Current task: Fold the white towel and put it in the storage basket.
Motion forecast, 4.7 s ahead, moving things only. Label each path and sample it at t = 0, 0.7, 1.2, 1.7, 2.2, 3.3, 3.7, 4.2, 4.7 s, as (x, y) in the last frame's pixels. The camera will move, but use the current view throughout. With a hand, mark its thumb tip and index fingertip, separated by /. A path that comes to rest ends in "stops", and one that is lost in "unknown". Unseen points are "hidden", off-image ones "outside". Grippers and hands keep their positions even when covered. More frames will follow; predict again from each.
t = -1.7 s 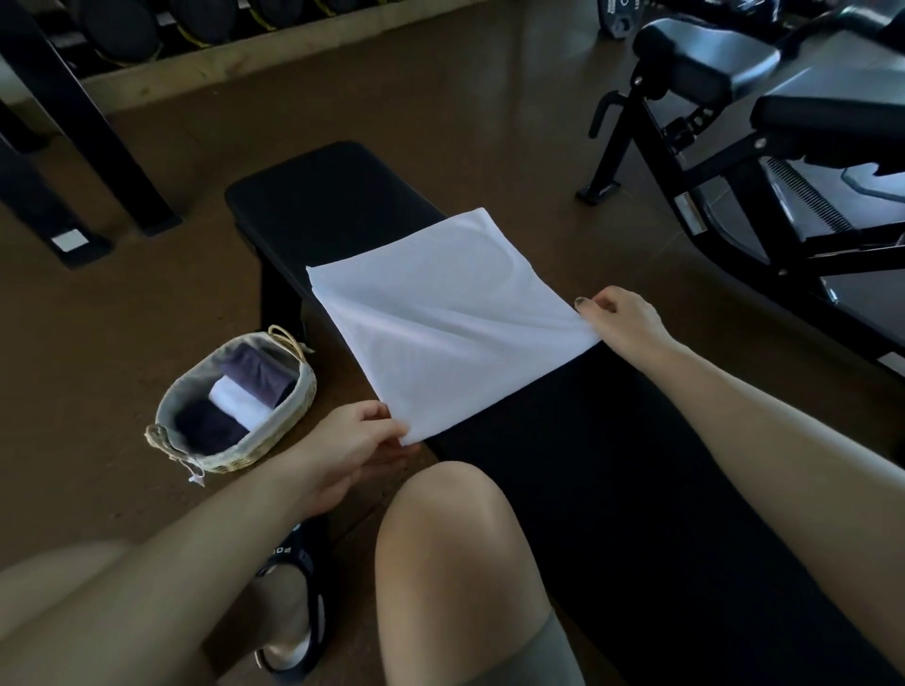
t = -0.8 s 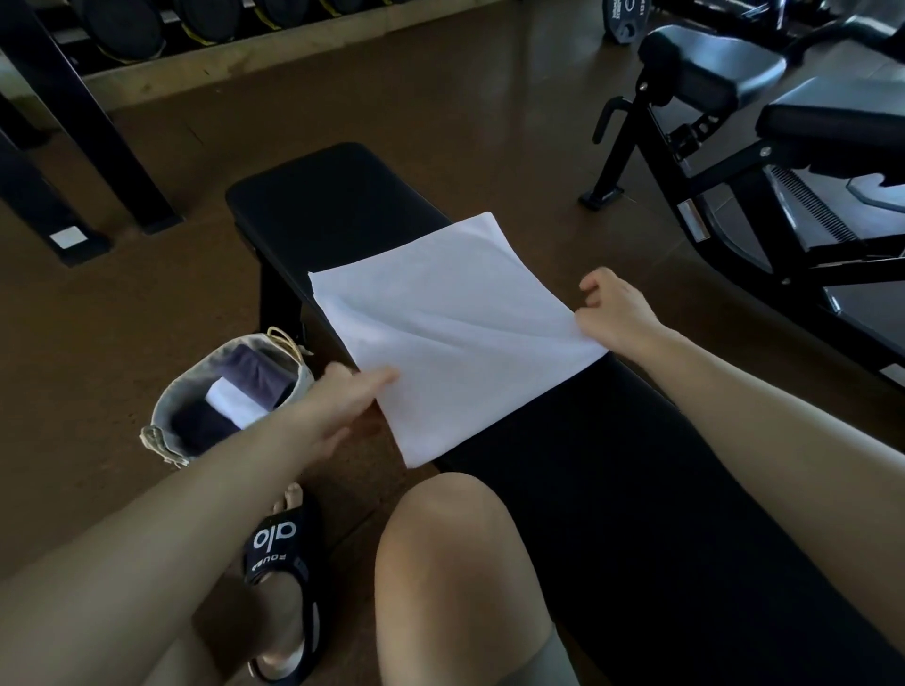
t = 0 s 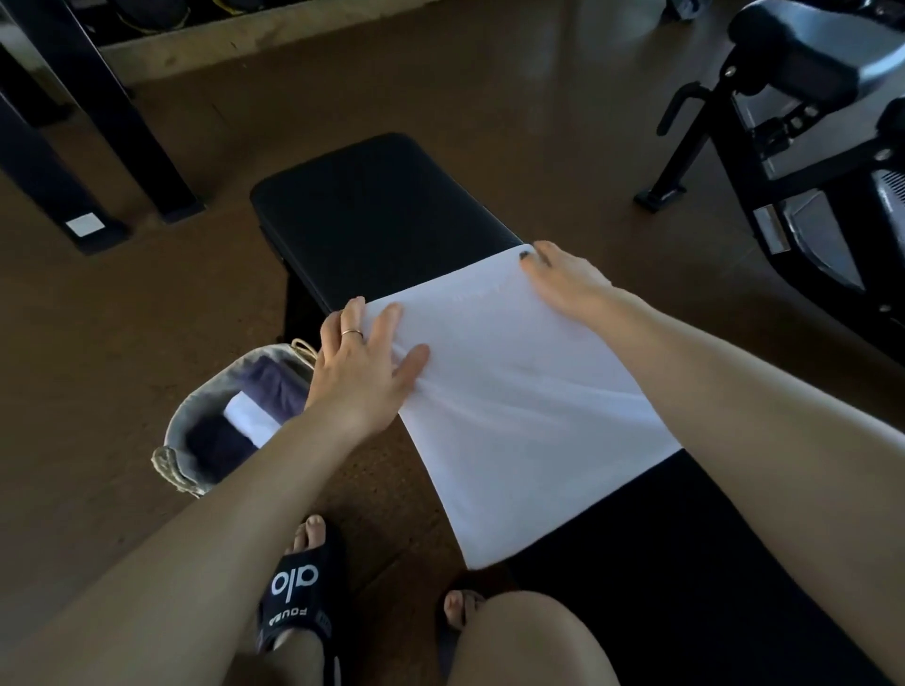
white towel: (516, 399) (522, 398) (524, 399) (523, 396) (526, 394) (578, 317) (652, 204) (594, 276) (631, 329)
left hand: (422, 342)/(395, 299) (394, 340)/(376, 309) (387, 315)/(376, 303) (380, 298)/(370, 299) (367, 290)/(371, 306) (383, 185)/(382, 182) outside (323, 96)/(369, 93) (520, 337)/(505, 239)
right hand: (531, 250)/(532, 253) (547, 254)/(541, 256) (541, 257)/(542, 265) (542, 258)/(543, 263) (545, 257)/(546, 240) (772, 109)/(756, 155) outside (883, 133)/(846, 138) (775, 186)/(732, 189)

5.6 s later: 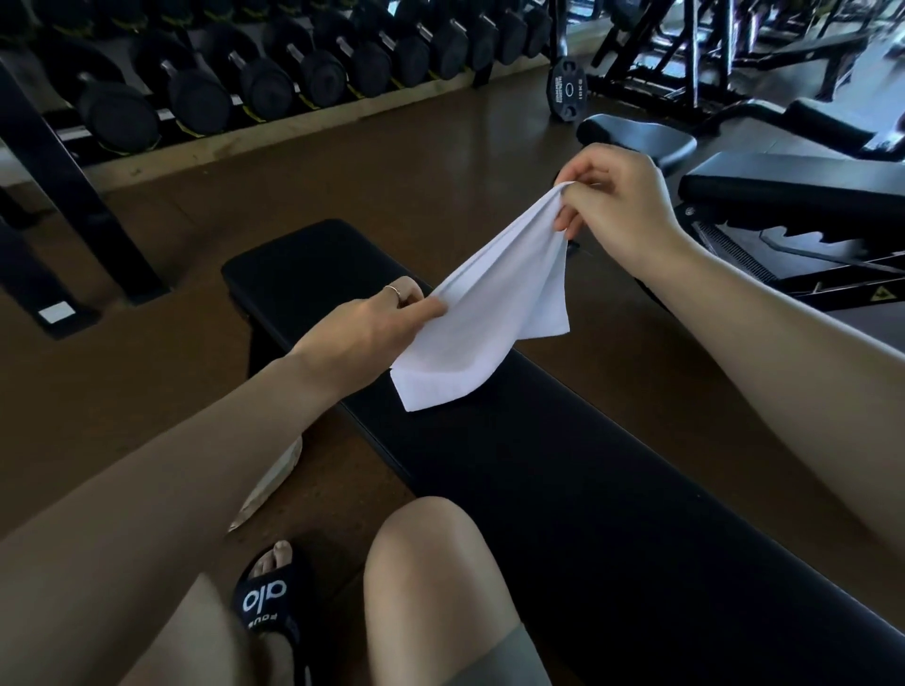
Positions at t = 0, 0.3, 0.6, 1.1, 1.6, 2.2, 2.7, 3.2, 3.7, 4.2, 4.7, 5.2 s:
white towel: (488, 308) (481, 314) (472, 315) (460, 302) (437, 254) (421, 219) (451, 413) (477, 424) (484, 429) (479, 427) (483, 435) (481, 434)
left hand: (395, 334)/(429, 309) (409, 322)/(395, 318) (373, 323)/(376, 313) (336, 264)/(344, 253) (328, 204)/(336, 199) (284, 120)/(285, 115) (358, 498)/(366, 495) (387, 478)/(411, 459) (367, 389)/(359, 379) (347, 395)/(345, 386) (341, 407)/(343, 397) (342, 408)/(348, 398)
right hand: (578, 196)/(560, 197) (588, 199)/(568, 200) (597, 211)/(578, 211) (596, 215)/(582, 214) (584, 183)/(568, 173) (548, 141)/(549, 128) (581, 454)/(578, 452) (628, 424)/(619, 417) (438, 564)/(443, 520) (496, 540)/(488, 547) (480, 581)/(489, 571) (487, 569)/(486, 576)

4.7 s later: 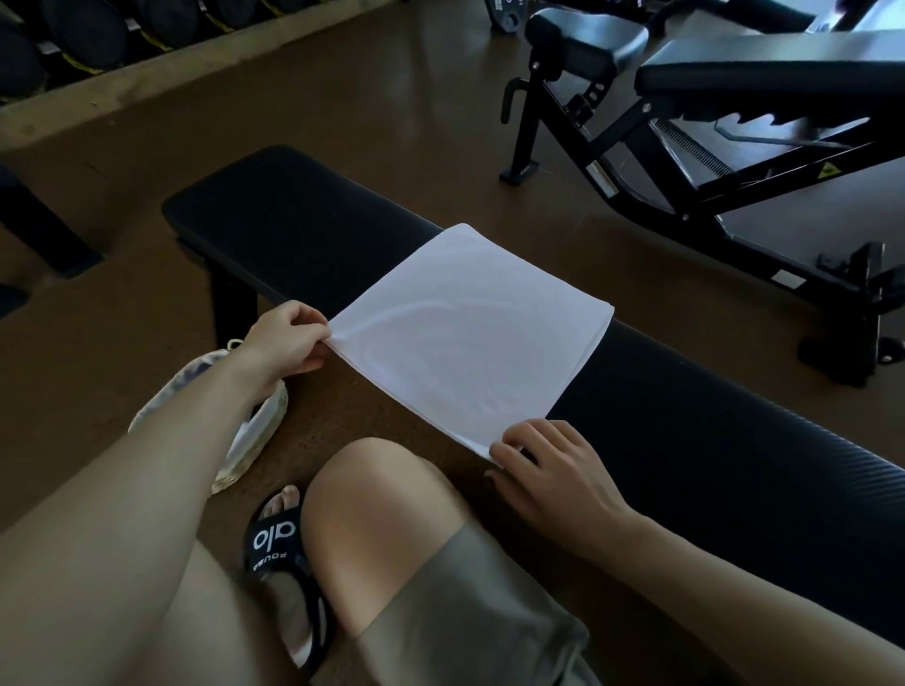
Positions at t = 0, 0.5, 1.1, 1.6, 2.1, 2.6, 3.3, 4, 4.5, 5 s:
white towel: (477, 332) (475, 331) (471, 332) (474, 329) (485, 326) (490, 310) (498, 309) (493, 301) (500, 313) (500, 313)
left hand: (326, 329)/(327, 320) (327, 330)/(332, 320) (328, 330)/(334, 322) (308, 327)/(325, 324) (345, 266)/(349, 269) (400, 224)/(400, 232) (418, 248)/(416, 252) (432, 262)/(426, 222) (444, 297)/(435, 261) (437, 289)/(430, 257)
right hand: (494, 461)/(501, 453) (499, 449)/(499, 457) (501, 453)/(498, 455) (511, 442)/(513, 446) (590, 359)/(589, 364) (605, 305)/(597, 314) (601, 308)/(603, 303) (552, 307)/(573, 262) (536, 344)/(552, 308) (547, 316)/(558, 288)

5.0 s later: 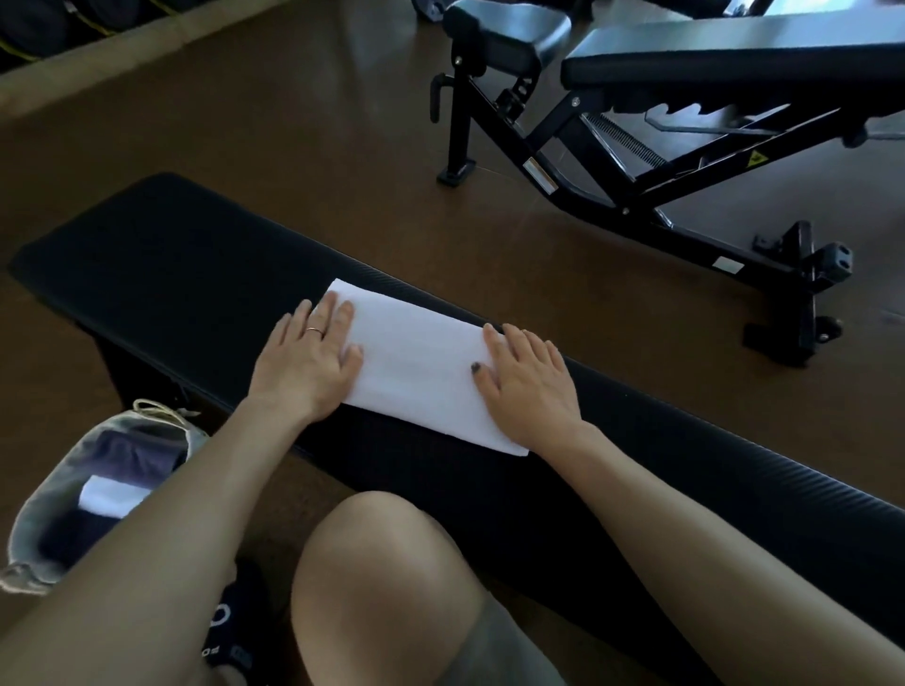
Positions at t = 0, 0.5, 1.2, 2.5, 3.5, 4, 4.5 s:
white towel: (421, 368) (413, 368) (437, 381) (410, 363) (420, 364) (417, 366) (414, 349)
left hand: (351, 339)/(343, 300) (518, 478)/(489, 412) (502, 481)/(480, 429) (417, 388)/(414, 418) (425, 400)/(399, 396) (445, 422)/(447, 403) (433, 405)/(419, 393)
right hand: (478, 359)/(489, 323) (494, 374)/(516, 356) (519, 372)/(500, 362) (484, 353)/(507, 363) (494, 359)/(507, 357) (508, 376)/(480, 373) (493, 368)/(475, 353)

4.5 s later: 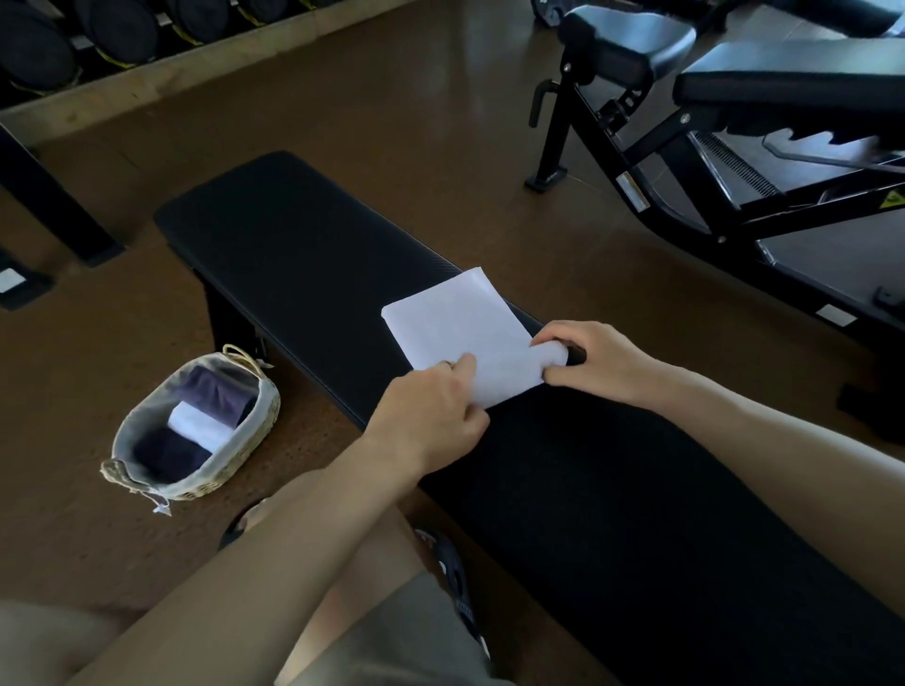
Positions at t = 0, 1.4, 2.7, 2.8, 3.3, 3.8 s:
white towel: (470, 339) (452, 325) (429, 334) (420, 347) (299, 376) (135, 404)
left hand: (477, 395)/(467, 382) (469, 388)/(460, 344) (379, 322)/(379, 330) (366, 335)/(367, 340) (269, 348)/(251, 344) (120, 375)/(96, 360)
right hand: (543, 372)/(528, 355) (523, 369)/(481, 315) (450, 308)/(472, 303) (441, 323)/(463, 321) (329, 366)/(343, 354) (157, 419)/(174, 401)

